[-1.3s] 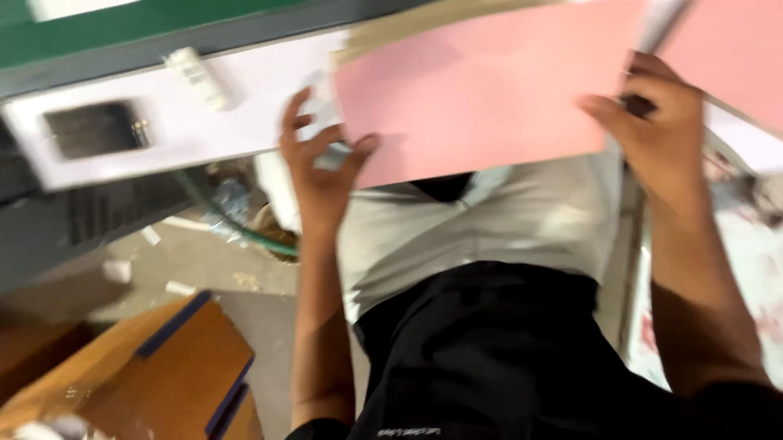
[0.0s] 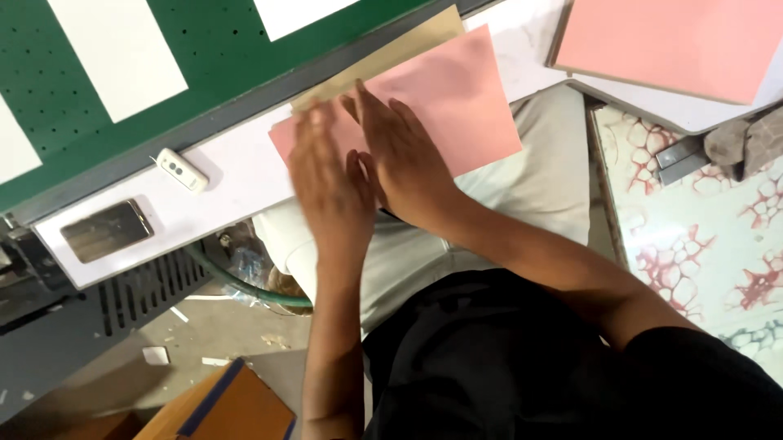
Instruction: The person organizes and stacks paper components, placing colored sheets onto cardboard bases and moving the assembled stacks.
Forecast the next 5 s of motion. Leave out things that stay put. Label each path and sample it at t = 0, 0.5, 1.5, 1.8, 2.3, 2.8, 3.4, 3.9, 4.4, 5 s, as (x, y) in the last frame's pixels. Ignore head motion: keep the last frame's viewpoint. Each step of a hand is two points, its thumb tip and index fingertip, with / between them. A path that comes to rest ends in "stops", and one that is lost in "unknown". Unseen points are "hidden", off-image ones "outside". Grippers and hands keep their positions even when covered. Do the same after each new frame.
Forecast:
pink sheet with white back: (410, 112) (410, 119) (706, 34) (706, 34) (706, 34) (706, 34) (706, 34) (706, 34) (706, 34) hidden
pink sheet with white back: (300, 12) (300, 12) outside (318, 112) (448, 173) (420, 157) (413, 166) (428, 159) (420, 181) outside
left hand: (355, 159)/(305, 121) (372, 149)/(300, 126) (355, 165)/(320, 136) (364, 144)/(325, 115) (346, 187)/(332, 180) (332, 194)/(322, 183) (338, 216)/(322, 206) (364, 216)/(344, 169) (383, 198)/(307, 181) (390, 182)/(342, 153)
right hand: (368, 155)/(373, 90) (476, 115)/(547, 33) outside (488, 97)/(494, 97) (574, 149)/(582, 141) (535, 140)/(555, 135) (511, 152)/(534, 149) (404, 200)/(398, 146) (474, 146)/(535, 61) outside

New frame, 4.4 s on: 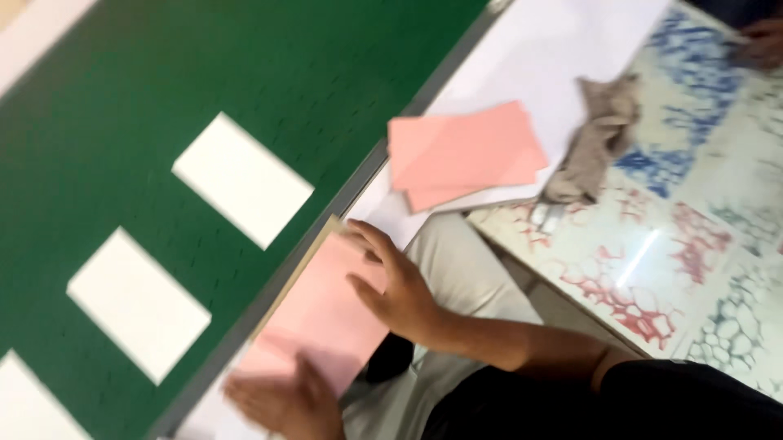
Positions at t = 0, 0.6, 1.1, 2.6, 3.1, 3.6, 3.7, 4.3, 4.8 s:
pink sheet with white back: (316, 315) (448, 145) (457, 184) (457, 184) (457, 184) (457, 184) (457, 184) (457, 184) hidden
pink sheet with white back: (242, 180) (242, 180) (294, 169) (339, 273) (326, 287) (313, 298) (303, 304) (381, 205) (460, 162)
left hand: (308, 344)/(240, 357) (310, 329)/(264, 323) (305, 331)/(267, 318) (280, 333)/(257, 337) (284, 337)/(253, 337) (284, 342)/(216, 342) (281, 346)/(222, 339) (279, 333)/(211, 342) (291, 321)/(240, 319)
right hand: (350, 277)/(357, 217) (497, 134)/(522, 92) (302, 199)/(308, 183) (393, 239)/(402, 230) (385, 250)/(397, 235) (335, 285)/(344, 221) (336, 278)/(355, 211) (458, 174)/(498, 135) (383, 171)/(373, 135)

